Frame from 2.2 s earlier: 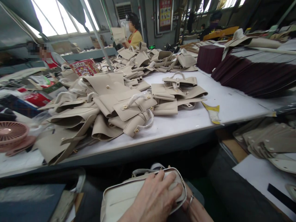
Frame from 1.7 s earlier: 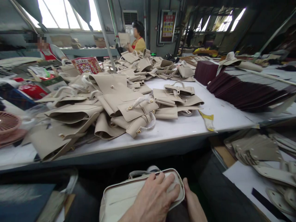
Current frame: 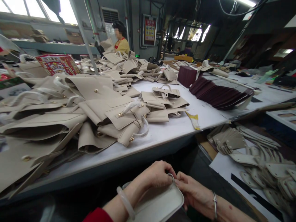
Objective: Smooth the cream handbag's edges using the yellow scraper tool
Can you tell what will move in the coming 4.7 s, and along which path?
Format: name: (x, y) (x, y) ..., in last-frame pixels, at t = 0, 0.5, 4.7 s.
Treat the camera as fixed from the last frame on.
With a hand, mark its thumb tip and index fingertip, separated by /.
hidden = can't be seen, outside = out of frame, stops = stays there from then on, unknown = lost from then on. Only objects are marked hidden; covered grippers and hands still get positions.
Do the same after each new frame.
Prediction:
cream handbag: (150, 205) (147, 207) outside
left hand: (172, 182)/(176, 180) (155, 186)/(164, 171) (105, 191)/(107, 196)
right hand: (174, 179)/(178, 184) (168, 183)/(164, 179) (108, 220)/(103, 212)

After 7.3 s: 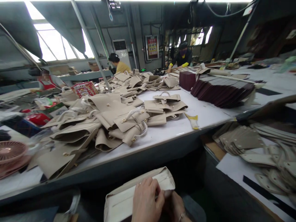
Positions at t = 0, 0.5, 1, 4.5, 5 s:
cream handbag: (139, 196) (138, 198) (137, 201) (149, 188) (154, 181)

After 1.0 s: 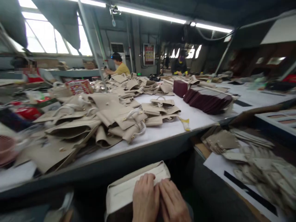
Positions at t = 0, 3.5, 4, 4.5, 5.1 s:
cream handbag: (137, 190) (147, 179) (151, 173) (150, 168) (147, 176)
yellow scraper tool: (185, 124) (185, 124) (185, 124) (184, 124) (200, 146)
left hand: (151, 186)/(154, 185) (175, 151)/(176, 176) (177, 161)/(169, 181) (163, 179)/(171, 182) (163, 177)/(172, 179)

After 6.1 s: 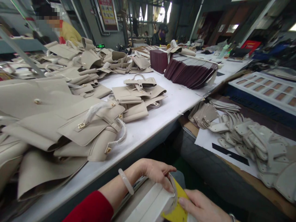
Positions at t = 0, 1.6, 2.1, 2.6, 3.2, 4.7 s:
cream handbag: (147, 204) (148, 215) (152, 213) (148, 221) (145, 219) outside
yellow scraper tool: (178, 205) (166, 167) hidden hidden (170, 165) (173, 174)
left hand: (174, 205)/(176, 169) (161, 180)/(163, 189) (160, 182)/(159, 196) (160, 180)/(156, 192) (159, 183)/(153, 160) (158, 182)/(159, 180)
right hand: (176, 199)/(178, 210) (159, 168)/(156, 179) unknown

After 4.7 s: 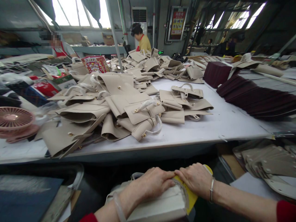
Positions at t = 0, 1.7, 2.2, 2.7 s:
cream handbag: (150, 202) hidden (131, 199) (124, 203)
yellow scraper tool: (192, 188) (111, 182) (110, 183) (108, 185)
right hand: (176, 171)/(184, 179) (89, 199)/(107, 182) (93, 203)/(107, 186) (92, 200)/(105, 188)

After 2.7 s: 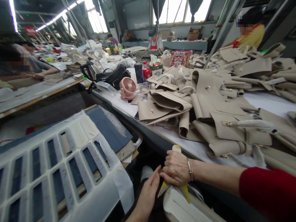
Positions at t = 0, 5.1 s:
cream handbag: (187, 208) outside
left hand: (162, 175)/(166, 171) (167, 178)/(175, 174)

